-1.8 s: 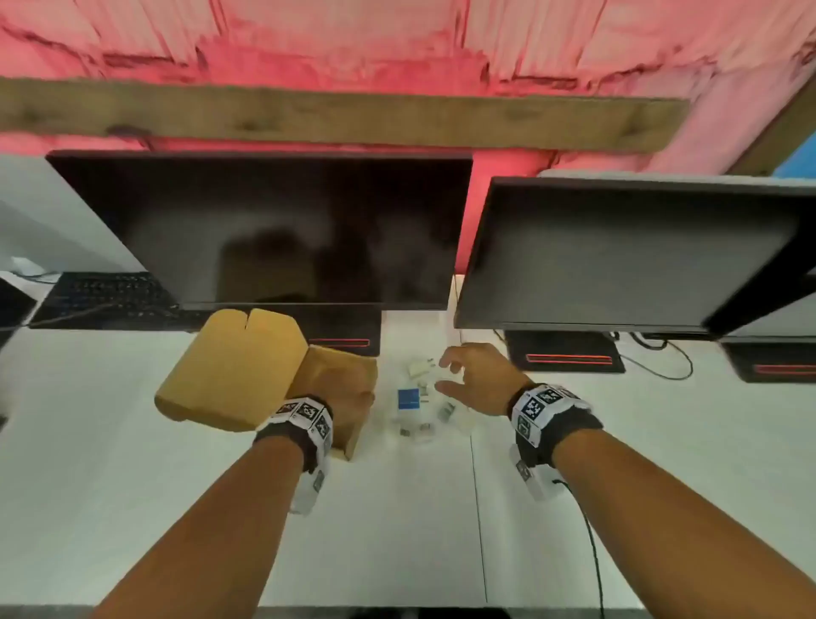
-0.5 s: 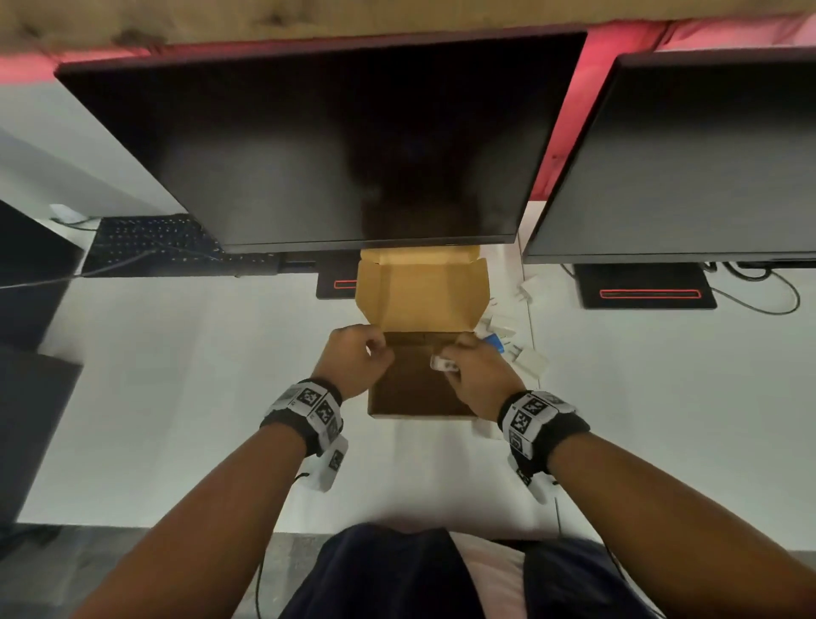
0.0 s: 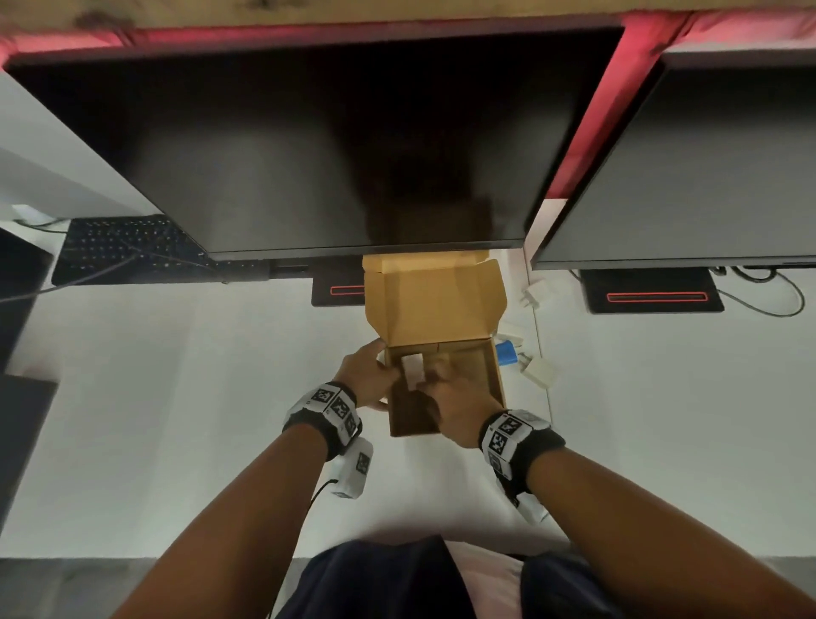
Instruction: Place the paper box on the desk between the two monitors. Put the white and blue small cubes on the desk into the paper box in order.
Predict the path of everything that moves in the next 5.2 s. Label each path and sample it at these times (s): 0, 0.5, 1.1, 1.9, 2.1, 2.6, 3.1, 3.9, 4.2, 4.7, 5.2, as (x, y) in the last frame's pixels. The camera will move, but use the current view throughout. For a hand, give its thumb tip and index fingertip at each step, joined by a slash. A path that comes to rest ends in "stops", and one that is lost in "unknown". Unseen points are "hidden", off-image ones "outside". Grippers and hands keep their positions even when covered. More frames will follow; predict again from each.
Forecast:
brown cardboard box: (437, 346) (431, 345) (419, 342) stops
white charger cube: (413, 371) (399, 371) (388, 369) (387, 369) (387, 368) (387, 369) (385, 359) (387, 370) stops
white charger cube: (510, 334) (510, 334) (506, 328) (411, 377) (415, 360) (415, 364) (406, 356) stops
white charger cube: (539, 371) (539, 371) (539, 371) (539, 371) (539, 371) (539, 371) (539, 371) (524, 341) (432, 365) (428, 357) (428, 354)
left hand: (395, 374)/(403, 350) (392, 368)/(394, 358) (376, 364)/(382, 352) (375, 364)/(384, 352) (375, 365)/(383, 351) (374, 365)/(383, 352) (403, 365)/(384, 344) (402, 365)/(384, 342) (402, 368)/(386, 346) (402, 368)/(386, 348) (412, 355)/(386, 341)
right hand: (428, 406)/(414, 387) (433, 375)/(424, 367) (506, 337)/(504, 311) (425, 375)/(408, 366) (426, 384)/(412, 376) (425, 383)/(423, 381) (425, 384)/(408, 375) (507, 351)/(530, 322) (427, 373)/(427, 356) (438, 380)/(429, 362) (433, 391)/(429, 369)

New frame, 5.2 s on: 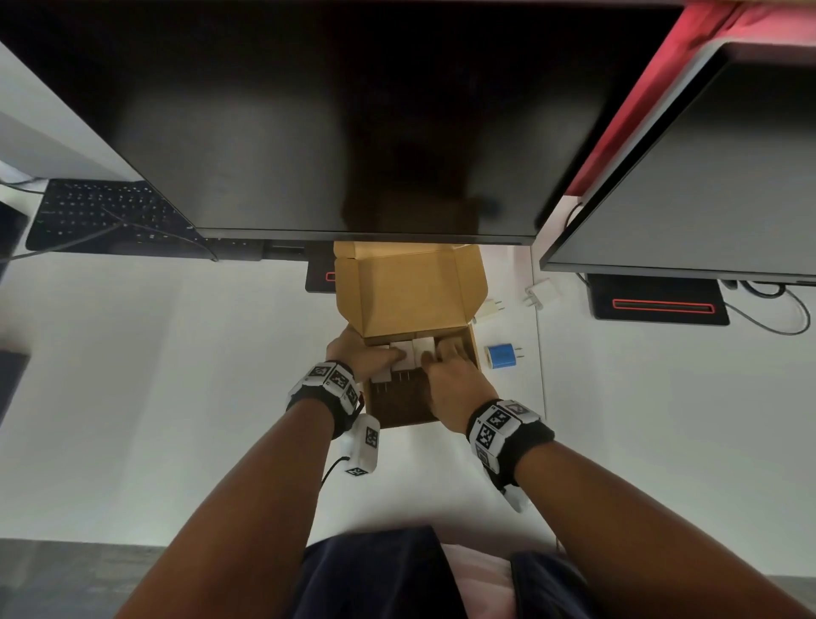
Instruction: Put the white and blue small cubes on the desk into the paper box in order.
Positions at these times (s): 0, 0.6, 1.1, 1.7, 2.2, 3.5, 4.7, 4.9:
white charger cube: (541, 294) (541, 291) (541, 322) (445, 353) (448, 348) (445, 354) stops
small white charger cube: (496, 445) (496, 445) (496, 445) (496, 445) (496, 445) (476, 372) (387, 417) (378, 419)
left hand: (408, 351)/(382, 333) (414, 344)/(374, 333) (412, 344)/(375, 335) (414, 343)/(375, 334) (415, 343)/(376, 331) (388, 362)/(380, 351) (388, 366)/(380, 357) (384, 363)/(376, 350)
right hand: (427, 389)/(425, 366) (527, 315)/(530, 304) (537, 335)/(533, 307) (457, 362)/(452, 360) (459, 375)/(458, 367) (470, 381)/(472, 362) (388, 398)/(397, 400) (460, 341)/(461, 345)

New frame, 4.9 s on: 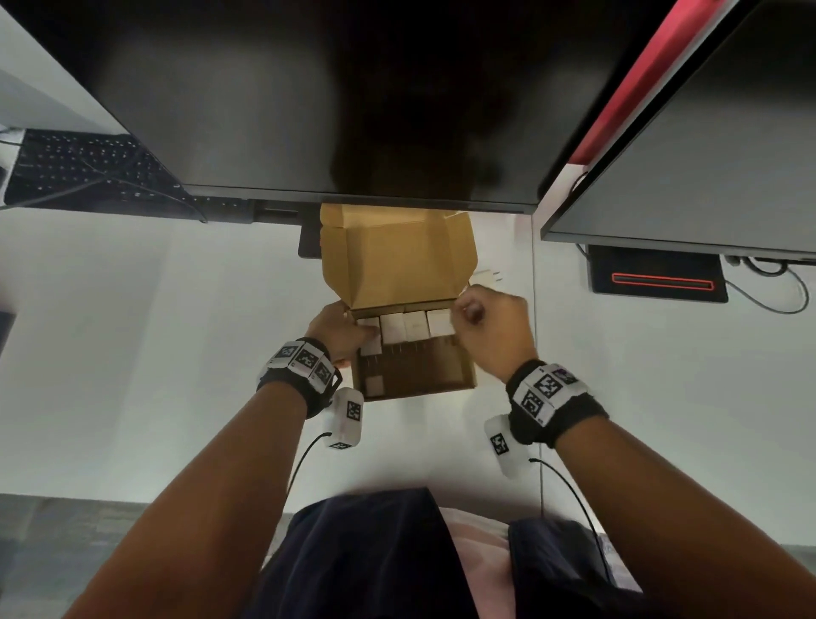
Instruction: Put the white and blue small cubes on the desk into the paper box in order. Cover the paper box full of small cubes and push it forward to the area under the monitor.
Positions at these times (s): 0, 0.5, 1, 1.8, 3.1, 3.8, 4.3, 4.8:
brown cardboard box: (404, 306) (400, 305) (399, 306) (400, 305) (401, 308) (402, 308) (403, 312) (410, 343)
white charger cube: (370, 336) (365, 337) (364, 338) (364, 339) (365, 341) (365, 342) (371, 382) (371, 382)
white charger cube: (485, 279) (479, 283) (390, 367) (389, 389) stops
blue charger cube: (498, 327) (498, 327) (498, 327) (500, 322) (406, 382) (403, 381) (414, 418) (414, 418)
left hand: (378, 331)/(370, 319) (363, 333)/(362, 319) (364, 333)/(362, 319) (368, 331)/(361, 315) (368, 327)/(360, 312) (373, 330)/(363, 317) (338, 297)/(352, 278) (309, 283)/(345, 302)
right hand: (455, 310)/(455, 314) (475, 292)/(481, 276) (397, 386)/(393, 379) (485, 312)/(490, 301) (417, 383)/(415, 382) (409, 379)/(397, 373) (461, 267)/(484, 256) (503, 277)/(464, 307)

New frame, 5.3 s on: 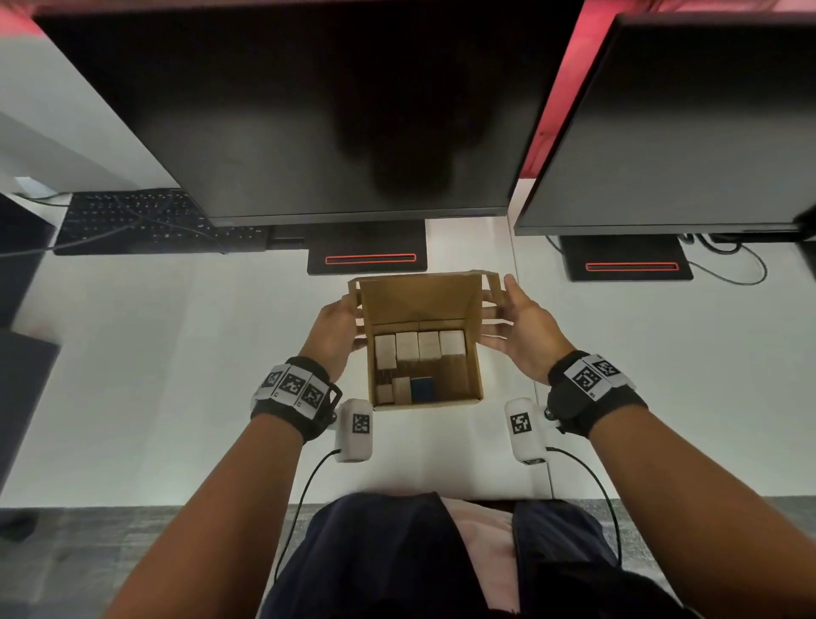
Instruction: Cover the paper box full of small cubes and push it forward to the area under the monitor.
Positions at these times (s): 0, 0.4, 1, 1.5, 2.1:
brown cardboard box: (423, 341) (426, 361) (431, 364) (469, 343) (477, 320)
left hand: (356, 301)/(378, 301) (380, 329)/(385, 318) (392, 338)/(378, 379) (434, 359)/(419, 370) (445, 347)/(449, 306)
right hand: (506, 278)/(476, 294) (474, 321)/(470, 329) (467, 362)/(481, 387) (506, 367)/(515, 382) (527, 356)/(538, 323)

